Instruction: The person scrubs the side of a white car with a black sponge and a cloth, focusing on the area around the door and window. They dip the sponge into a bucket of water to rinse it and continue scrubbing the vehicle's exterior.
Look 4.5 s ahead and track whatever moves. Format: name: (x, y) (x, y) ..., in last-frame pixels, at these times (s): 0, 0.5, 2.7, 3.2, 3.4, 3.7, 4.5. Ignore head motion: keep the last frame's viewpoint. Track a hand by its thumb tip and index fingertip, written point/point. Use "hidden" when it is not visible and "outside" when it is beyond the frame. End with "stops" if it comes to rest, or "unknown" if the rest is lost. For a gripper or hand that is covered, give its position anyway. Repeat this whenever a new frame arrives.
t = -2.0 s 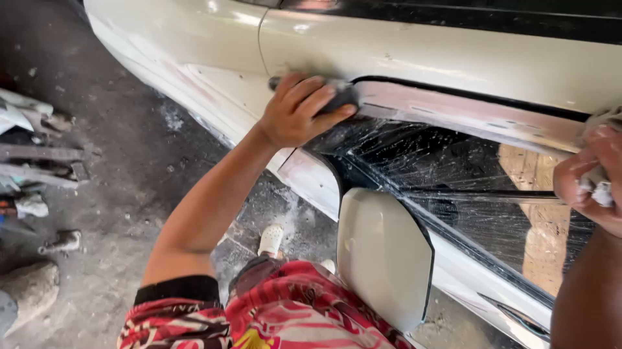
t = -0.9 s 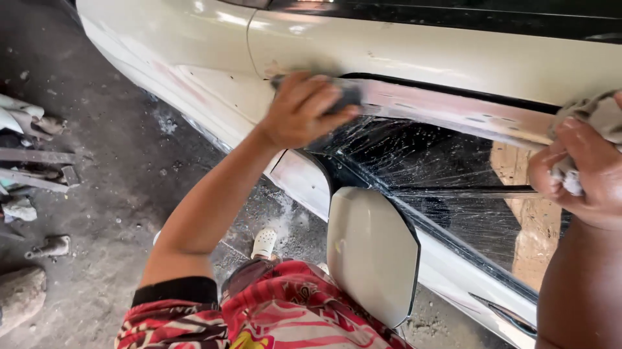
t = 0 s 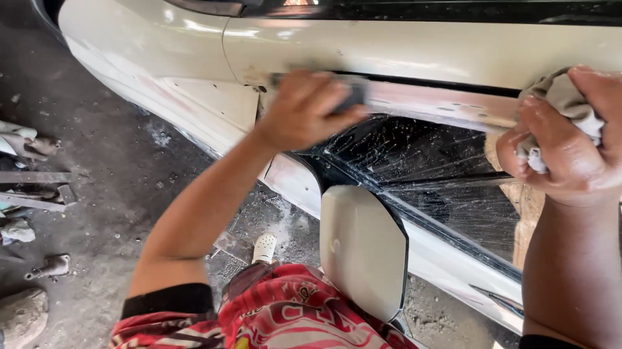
black textured sponge block: (347, 92) (451, 106) (313, 85) (362, 98) (299, 96) (290, 96) (313, 89)
dark gray sandpaper sheet: (350, 91) (459, 106) (317, 83) (366, 98) (302, 95) (293, 95) (317, 88)
gray-beige cloth: (559, 116) (554, 115) hidden (387, 221) (388, 219) (389, 215) (387, 210)
left hand: (360, 120)/(373, 109) (418, 126)/(441, 121) (330, 99)/(346, 97) (349, 120)/(363, 114) (321, 115)/(334, 110) (308, 116)/(307, 95) (342, 113)/(348, 99)

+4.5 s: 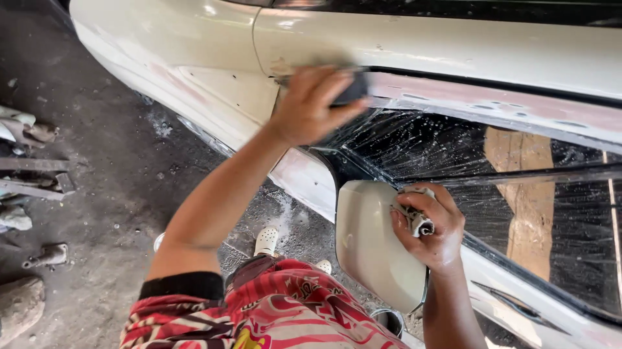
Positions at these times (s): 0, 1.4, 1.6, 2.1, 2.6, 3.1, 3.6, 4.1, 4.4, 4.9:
black textured sponge block: (348, 86) (348, 96) (406, 97) (333, 98) (332, 105) (391, 89) (332, 97) (291, 175) (295, 171) (357, 167)
dark gray sandpaper sheet: (352, 85) (351, 93) (408, 94) (334, 95) (333, 102) (393, 86) (333, 94) (293, 176) (302, 175) (373, 167)
gray-beige cloth: (417, 213) (412, 208) (412, 209) (416, 207) (420, 206) (423, 212) (427, 207) (433, 190) (516, 217) (370, 197)
left hand: (374, 113)/(384, 99) (377, 125)/(377, 107) (397, 124)/(398, 105) (359, 125)/(356, 103) (346, 127)/(337, 109) (398, 122)/(386, 100) (348, 125)/(337, 106) (292, 166)/(286, 150) (309, 178)/(294, 147) (382, 184)/(362, 154)
right hand: (397, 213)/(405, 199) (390, 215)/(397, 202) (387, 215)/(393, 203) (386, 215)/(393, 204) (386, 219)/(392, 206) (387, 221)/(394, 209) (391, 220)/(397, 207) (478, 196)/(462, 171) outside/(602, 203) (383, 223)/(401, 173)

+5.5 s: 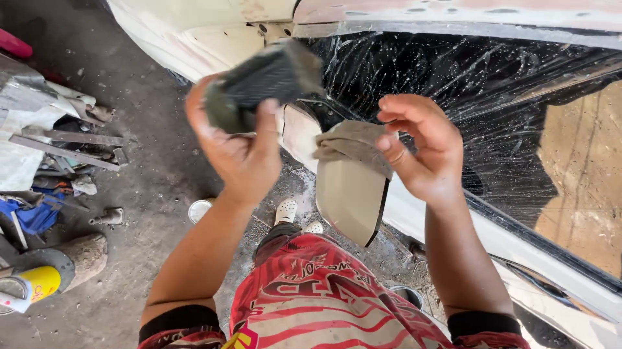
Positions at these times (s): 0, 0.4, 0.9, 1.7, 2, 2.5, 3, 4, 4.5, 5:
black textured sponge block: (264, 82) (377, 115) (343, 150) (326, 157) stops
dark gray sandpaper sheet: (262, 89) (341, 139) (290, 65) (311, 63) (305, 85) (298, 64) (304, 70) (267, 44) (294, 15) (294, 19)
left hand: (275, 106)/(226, 81) (336, 127)/(345, 118) (258, 64)/(266, 57) (283, 77)/(299, 52) (293, 83)/(293, 75) (283, 71)/(285, 61) (292, 73)/(295, 72) (266, 53)/(263, 34) (272, 31)/outside (271, 29)/outside
right hand: (376, 140)/(385, 109) (366, 146)/(387, 104) (339, 168)/(351, 111) (308, 75)/(307, 47) (315, 84)/(312, 64) (306, 49)/(307, 43) (284, 80)/(296, 51) (280, 35)/(262, 17) (299, 1)/outside (301, 13)/(294, 3)

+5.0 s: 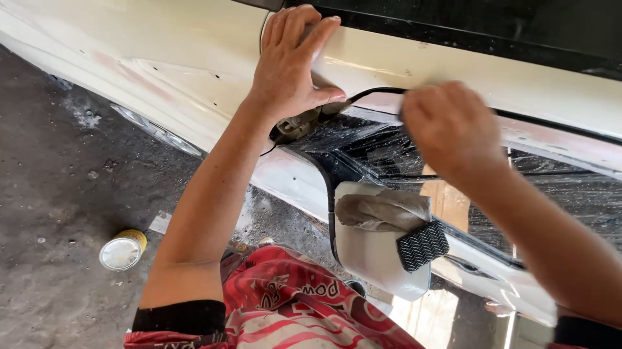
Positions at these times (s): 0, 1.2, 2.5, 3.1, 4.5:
dark gray sandpaper sheet: (403, 112) hidden (420, 118) hidden hidden
right hand: (415, 109)/(408, 97) (384, 105)/(384, 98) (428, 117)/(421, 105) (395, 111)/(391, 105) (383, 122)/(386, 118)

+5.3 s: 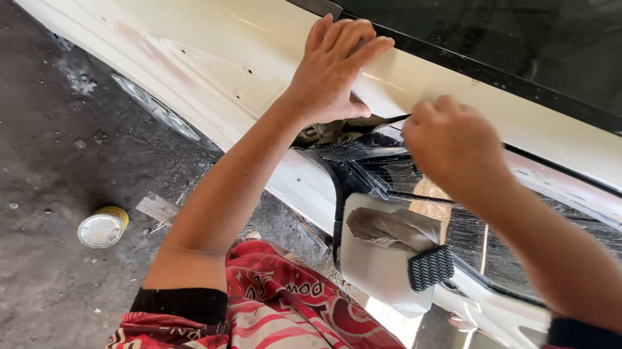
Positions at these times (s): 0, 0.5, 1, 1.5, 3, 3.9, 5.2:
dark gray sandpaper sheet: hidden hidden hidden (455, 145) (406, 228) (402, 143) (396, 139)
left hand: (362, 110)/(389, 42) (363, 111)/(388, 41) (364, 108)/(386, 41) (363, 110)/(386, 42) (386, 274)/(409, 211) (412, 142)/(415, 132) (409, 139)/(416, 134)
right hand: (417, 137)/(416, 132) (417, 131)/(416, 131) (420, 131)/(414, 123) (455, 143)/(452, 134) (401, 242)/(426, 212) (347, 242)/(353, 222) (335, 254)/(333, 236)

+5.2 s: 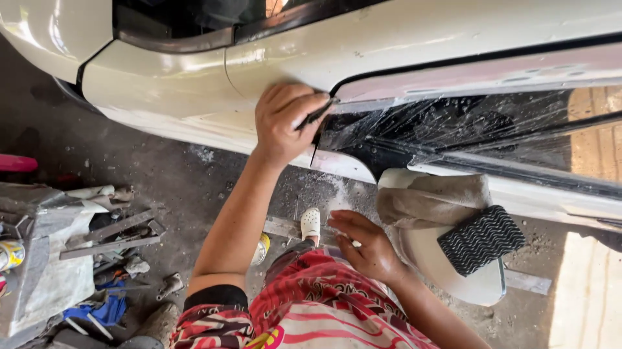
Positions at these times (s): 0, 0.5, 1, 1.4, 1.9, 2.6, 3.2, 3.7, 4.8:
dark gray sandpaper sheet: (316, 112) (347, 125) (331, 128) (337, 127) (344, 125) (335, 132) (337, 123) hidden (390, 200)
left hand: (338, 102)/(328, 97) (349, 111)/(344, 107) (341, 107)/(342, 107) (349, 108)/(354, 108) (351, 112)/(354, 107) (345, 112)/(346, 109) (345, 110)/(344, 106) (347, 104)/(343, 101) (340, 167)/(344, 147)
right hand: (343, 238)/(332, 221) (335, 245)/(325, 229) (337, 244)/(329, 228) (336, 246)/(328, 229) (335, 241)/(326, 226) (334, 241)/(326, 226) (334, 241)/(326, 225) (334, 241)/(326, 225) (377, 209)/(384, 180)

